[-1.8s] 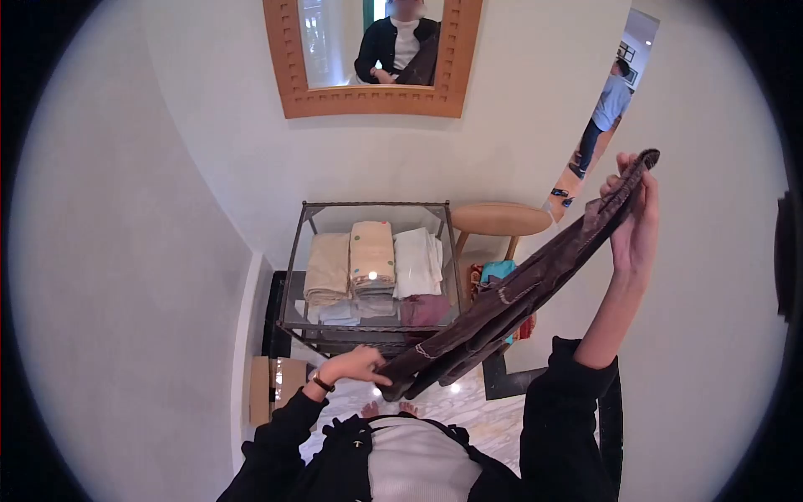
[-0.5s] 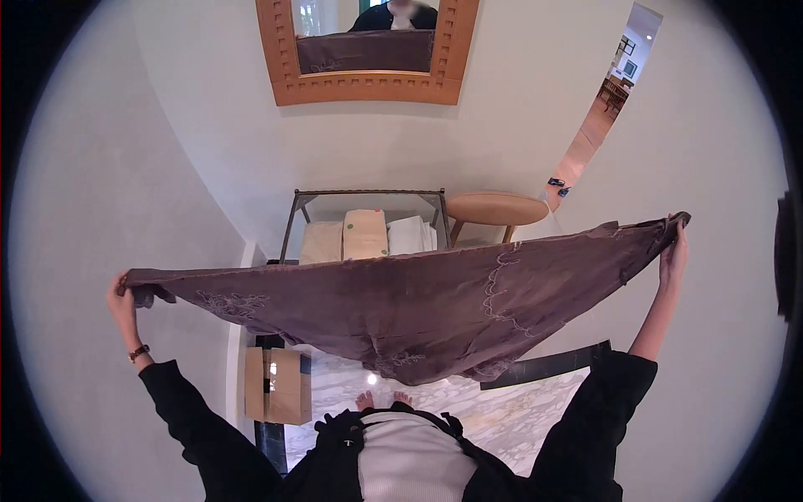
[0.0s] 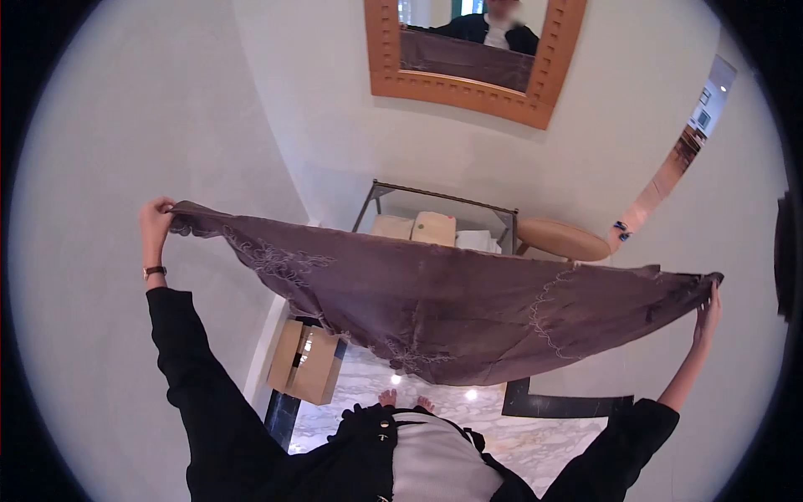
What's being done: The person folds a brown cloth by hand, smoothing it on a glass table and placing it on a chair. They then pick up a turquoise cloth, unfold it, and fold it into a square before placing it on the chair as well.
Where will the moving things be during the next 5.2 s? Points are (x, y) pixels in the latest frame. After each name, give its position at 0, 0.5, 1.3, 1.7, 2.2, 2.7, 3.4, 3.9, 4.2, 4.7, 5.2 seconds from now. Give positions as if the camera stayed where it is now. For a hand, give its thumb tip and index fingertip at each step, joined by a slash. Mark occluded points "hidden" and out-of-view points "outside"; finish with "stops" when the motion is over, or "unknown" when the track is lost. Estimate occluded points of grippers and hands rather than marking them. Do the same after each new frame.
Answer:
brown embroidered cloth: (427, 307) (404, 300) (381, 320) (409, 334) (515, 283) (479, 306) (498, 283) (485, 295) (462, 266) (459, 223) (449, 257)
left hand: (170, 212)/(171, 205) (161, 217)/(161, 215) (138, 195)/(144, 192) (157, 247)/(163, 223) (462, 256)/(478, 240) (500, 227)/(496, 218) (423, 400)/(407, 391) (325, 332)/(315, 320) (253, 246)/(243, 235) (201, 125)/(195, 113) (90, 245)/(114, 222)
right hand: (715, 285)/(711, 278) (722, 281)/(717, 274) (684, 256)/(680, 254) (663, 199)/(663, 198) (560, 175)/(547, 163) (520, 238)/(505, 223) (618, 206)/(607, 195) (654, 223)/(649, 216) (667, 220)/(660, 211) (688, 183)/(685, 169) (675, 182)/(666, 173)

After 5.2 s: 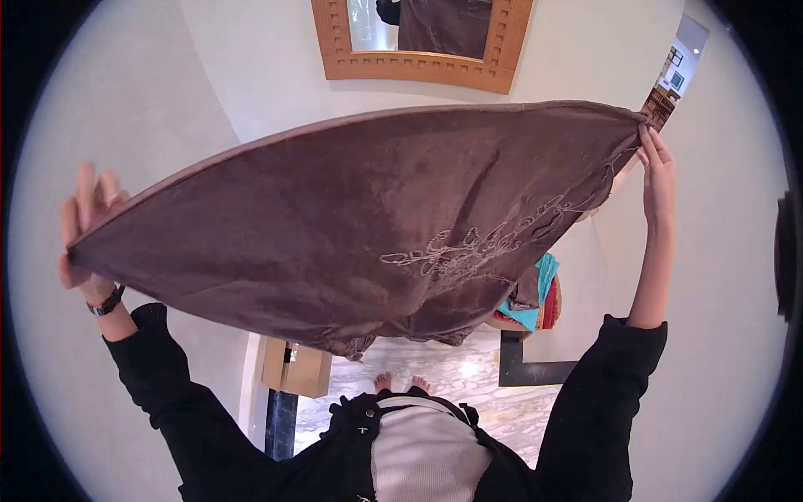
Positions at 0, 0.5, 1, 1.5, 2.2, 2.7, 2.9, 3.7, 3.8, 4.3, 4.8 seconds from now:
brown embroidered cloth: (376, 226) (383, 220) (403, 225) (504, 299) (503, 257) (451, 284) (440, 283) (437, 241) (437, 243) (428, 231) (340, 205)
left hand: (58, 268)/(78, 244) (116, 214)/(111, 197) (162, 221)/(171, 201) (396, 480)/(410, 476) (466, 419)/(509, 428) (477, 177)/(473, 153) (470, 179)/(459, 155) (357, 255)/(347, 239) (339, 257)/(326, 241) (312, 231)/(320, 194) (178, 188)/(179, 144)
right hand: (646, 129)/(636, 121) (636, 131)/(628, 124) (626, 135)/(620, 130) (590, 129)/(585, 129) (548, 114)/(549, 133) (483, 160)/(464, 158) (488, 176)/(467, 159) (543, 168)/(534, 151) (542, 168)/(533, 153) (562, 132)/(551, 120) (445, 76)/(437, 68)

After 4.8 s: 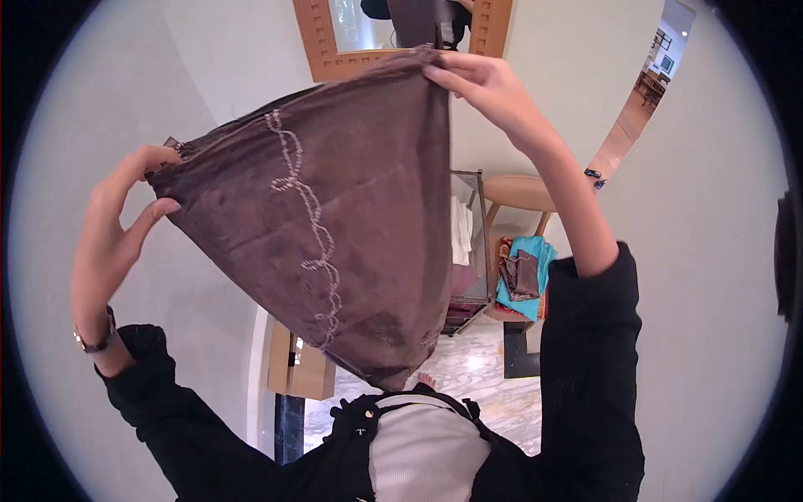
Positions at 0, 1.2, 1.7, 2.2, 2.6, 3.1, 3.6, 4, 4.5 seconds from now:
brown embroidered cloth: (333, 207) hidden (220, 181) (408, 234) (462, 255) (426, 233) (363, 249) (384, 246) (396, 260)

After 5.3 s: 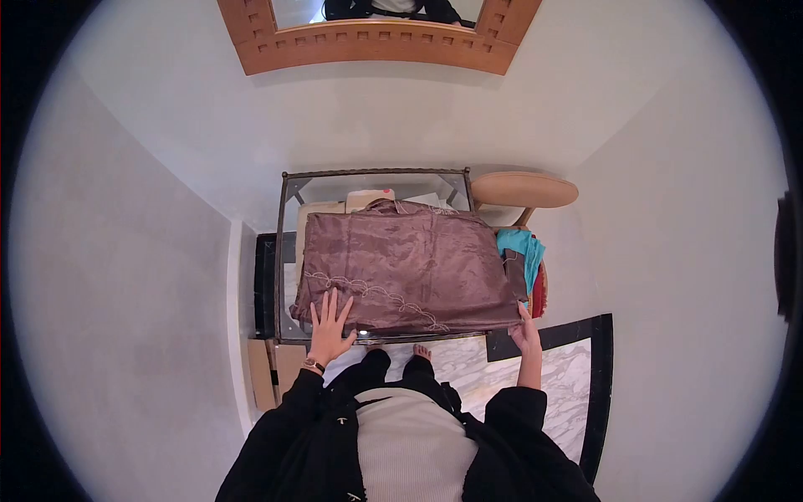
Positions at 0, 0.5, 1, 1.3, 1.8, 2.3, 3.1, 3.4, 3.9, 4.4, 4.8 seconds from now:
brown embroidered cloth: (408, 270) (397, 266) (407, 266) (402, 266) (397, 265) (424, 269) (414, 270) (428, 270) (518, 268) (621, 228) (446, 234)
left hand: (354, 334)/(351, 298) (355, 331)/(351, 295) (355, 329)/(351, 293) (360, 326)/(354, 294) (373, 335)/(374, 310) (408, 338)/(394, 302) (473, 326)/(486, 291) (486, 329)/(505, 288) (577, 323)/(594, 279) (621, 316)/(639, 263) (382, 285)/(364, 259)
right hand: (521, 305)/(515, 301) (497, 314)/(507, 302) (513, 324)/(518, 316) (501, 329)/(494, 321) (491, 291)/(483, 296) (521, 283)/(513, 267) (499, 227)/(488, 227) (523, 216)/(516, 214) (599, 211)/(587, 204) (662, 160)/(637, 155) (437, 116)/(424, 123)

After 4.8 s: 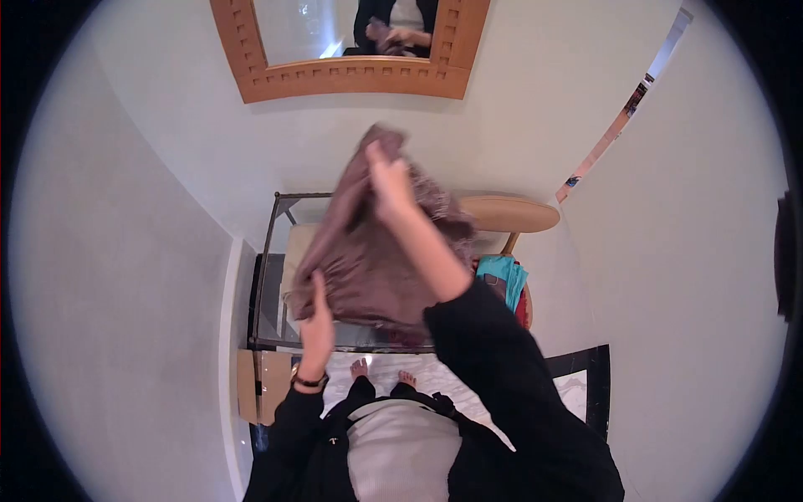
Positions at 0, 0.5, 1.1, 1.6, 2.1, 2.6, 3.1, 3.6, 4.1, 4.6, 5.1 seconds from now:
brown embroidered cloth: (379, 245) (363, 278) (349, 281) stops
left hand: (317, 283)/(308, 263) (271, 325)/(270, 319) (279, 270)/(271, 252) (280, 240)/(278, 239) (277, 246)/(270, 244) (271, 248)/(269, 244) (270, 248)/(268, 245) (267, 246)/(265, 244) (262, 254)/(248, 246) (267, 291)/(264, 278) (264, 291)/(268, 269)
right hand: (372, 143)/(369, 151) (272, 239)/(280, 237) (391, 235)/(394, 216) (385, 233)/(385, 231) (388, 240)/(395, 236) (397, 241)/(398, 234) (398, 242)/(399, 233) (399, 235)/(401, 232) (415, 233)/(416, 225) (383, 284)/(396, 264) (425, 286)/(436, 267)

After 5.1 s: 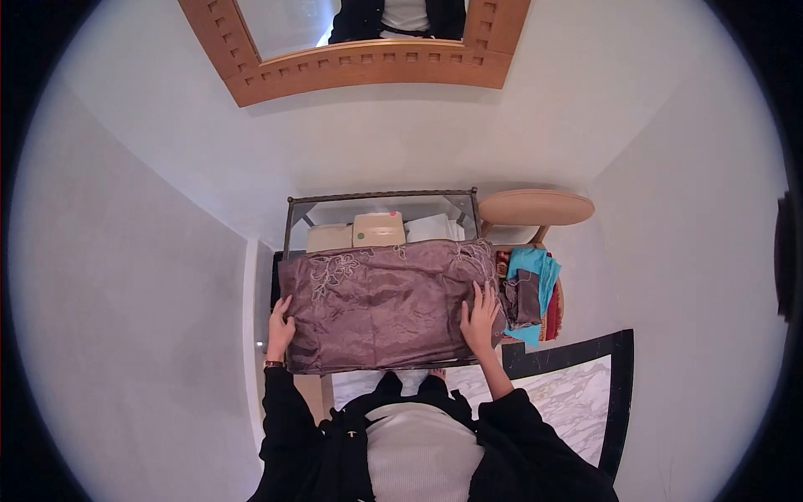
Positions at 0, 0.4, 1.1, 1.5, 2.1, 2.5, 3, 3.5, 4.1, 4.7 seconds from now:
brown embroidered cloth: (386, 306) (425, 303) (459, 304) (455, 300) (456, 300) (457, 304) (447, 286) (431, 307) (433, 318) (435, 315)
left hand: (290, 319)/(291, 294) (375, 313)/(371, 275) (442, 342)/(442, 313) (421, 337)/(413, 316) (412, 317)/(410, 319) (408, 303)/(412, 302) (373, 261)/(380, 260) (377, 329)/(369, 336) (381, 303)/(375, 299) (385, 289)/(379, 292)
right hand: (464, 304)/(477, 283) (474, 315)/(479, 295) (507, 303)/(508, 287) (497, 304)/(499, 300) (505, 302)/(495, 305) (506, 295)/(496, 299) (512, 257)/(501, 257) (489, 326)/(493, 316) (479, 302)/(496, 290) (488, 293)/(497, 299)

